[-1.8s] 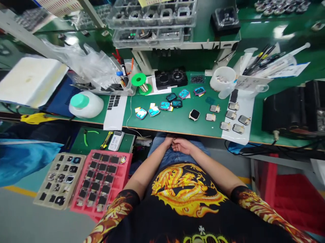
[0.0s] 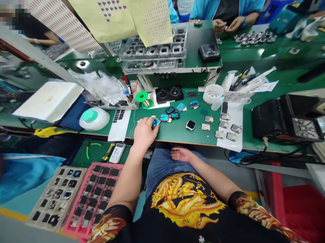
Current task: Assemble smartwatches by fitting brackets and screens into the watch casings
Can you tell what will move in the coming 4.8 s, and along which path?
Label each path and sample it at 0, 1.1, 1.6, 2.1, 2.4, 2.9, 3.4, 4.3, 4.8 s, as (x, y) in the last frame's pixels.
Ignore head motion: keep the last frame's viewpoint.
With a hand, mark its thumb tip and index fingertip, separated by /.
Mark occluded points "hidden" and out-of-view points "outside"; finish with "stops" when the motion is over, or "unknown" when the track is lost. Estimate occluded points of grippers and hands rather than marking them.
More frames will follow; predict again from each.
silver smartwatch casing: (155, 123) hidden hidden (157, 129) (157, 128) (159, 125) (171, 129) (169, 133) (169, 133)
blue protective film: (155, 122) hidden hidden (157, 129) (157, 128) (159, 125) (171, 129) (169, 133) (169, 133)
metal tweezers: hidden hidden hidden hidden hidden (170, 158) (191, 133) (184, 130) (184, 130)
right hand: (171, 146)/(172, 150) (167, 150)/(169, 153) (169, 148)/(171, 152) (169, 147)/(174, 153) (169, 149)/(173, 152) (168, 154)/(170, 154) (178, 137)/(178, 137) (173, 132)/(174, 132) (173, 132)/(174, 132)

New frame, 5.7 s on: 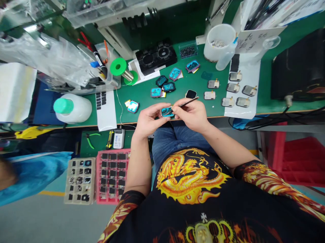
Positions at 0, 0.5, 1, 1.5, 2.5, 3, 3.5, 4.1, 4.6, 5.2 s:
silver smartwatch casing: (167, 112) (167, 112) (167, 111) (167, 110) (167, 106) (167, 106) (160, 108) (164, 109) stops
blue protective film: (167, 112) (167, 112) (169, 111) (169, 111) hidden hidden (215, 55) hidden hidden (207, 76)
metal tweezers: (184, 104) (184, 104) (185, 104) (187, 103) (187, 102) (212, 72) (243, 33) (218, 58) (221, 52) (203, 97)
left hand: (171, 120)/(170, 105) (171, 120)/(170, 105) (172, 119)/(170, 103) (172, 119)/(170, 103) (170, 116)/(172, 99) (171, 114)/(172, 98) (169, 118)/(167, 101) stops
right hand: (170, 109)/(172, 110) (170, 109)/(172, 111) (172, 109)/(174, 109) (174, 109)/(176, 109) (177, 101)/(181, 102) unknown

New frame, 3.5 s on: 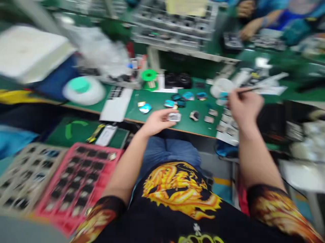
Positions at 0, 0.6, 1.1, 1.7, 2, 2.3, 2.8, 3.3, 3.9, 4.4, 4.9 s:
silver smartwatch casing: (174, 117) (178, 118) (177, 118) (177, 118) (178, 117) (177, 118) (182, 122) (184, 121) stops
blue protective film: (223, 96) hidden hidden (213, 107) stops
metal tweezers: (243, 91) (223, 98) (227, 96) (207, 120) (204, 120) (202, 120) (203, 123) stops
small silver-backed watch screen: (209, 119) (209, 119) (209, 119) (209, 119) (209, 119) (209, 119) (212, 121) (214, 123) (215, 126) (213, 131) (212, 133)
left hand: (180, 126)/(181, 113) (181, 126)/(181, 113) (180, 126)/(180, 113) (181, 125)/(180, 112) (181, 126)/(179, 113) (181, 127)/(180, 114) (183, 128)/(186, 118) (182, 126)/(187, 119) (182, 124)/(181, 116) stops
right hand: (228, 92)/(228, 97) (217, 101)/(216, 104) (221, 97)/(218, 104) (206, 124)/(209, 114) (204, 125)/(204, 123) (204, 126)/(205, 123) (209, 122)/(209, 119) (210, 126)/(210, 121) (213, 128)/(212, 124) (210, 134)/(211, 131) (211, 133)/(211, 131)

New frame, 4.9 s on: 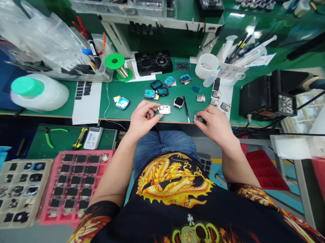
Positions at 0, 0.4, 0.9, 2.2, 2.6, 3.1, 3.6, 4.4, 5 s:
silver smartwatch casing: (165, 109) (165, 111) (166, 109) (158, 108) (160, 110) (156, 111) (158, 110) stops
metal tweezers: (186, 109) (186, 109) (187, 102) (183, 114) (189, 115) (178, 115) (174, 114) (174, 112) (179, 111)
small silver-backed watch screen: (198, 119) hidden hidden (203, 113) stops
right hand: (197, 118)/(197, 117) (190, 121)/(188, 110) (184, 107)/(188, 102) (177, 114)/(177, 115) (180, 114)/(179, 113) (169, 112)/(167, 111) (165, 112)/(164, 110) (166, 111)/(166, 109) (171, 109)/(168, 109)

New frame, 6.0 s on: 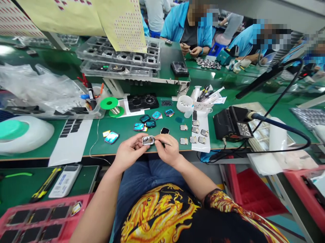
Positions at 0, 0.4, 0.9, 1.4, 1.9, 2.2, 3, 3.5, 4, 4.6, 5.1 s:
silver smartwatch casing: (148, 140) (148, 141) (145, 137) (142, 136) (139, 135) (139, 135) (140, 146) (142, 155) (145, 159) (147, 163) (149, 165)
metal tweezers: (162, 142) (162, 144) (166, 140) (170, 138) (149, 141) (153, 143) (160, 143) stops
left hand: (151, 146)/(149, 137) (150, 146)/(150, 137) (149, 144)/(146, 133) (146, 142)/(142, 131) (143, 142)/(137, 131) (144, 141)/(138, 131) (143, 154)/(139, 139) (146, 162)/(142, 149) (148, 168)/(144, 153) (148, 171)/(147, 155) (149, 173)/(149, 158)
right hand: (156, 141)/(154, 141) (155, 141)/(154, 141) (161, 140)/(160, 139) (166, 133)/(166, 141) (153, 145)/(156, 144) (160, 143)/(159, 144) (146, 150)/(143, 151) (149, 154)/(146, 161) (150, 160)/(150, 166) (153, 169)/(150, 168) (155, 173)/(147, 171)

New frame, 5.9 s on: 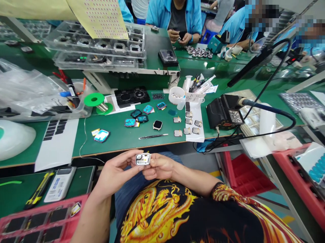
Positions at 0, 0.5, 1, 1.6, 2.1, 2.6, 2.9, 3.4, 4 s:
left hand: (143, 166)/(142, 153) (141, 166)/(136, 151) (139, 163)/(136, 149) (141, 163)/(137, 150) (141, 163)/(136, 150) (140, 163)/(136, 150) (140, 162)/(136, 149) (141, 161)/(136, 147) (143, 162)/(138, 148)
right hand: (151, 166)/(141, 165) (140, 162)/(144, 165) (142, 155)/(143, 161) (146, 161)/(145, 161) (147, 160)/(146, 160) (146, 157)/(144, 158) (148, 157)/(143, 157) (148, 154)/(145, 156) (150, 155)/(147, 156)

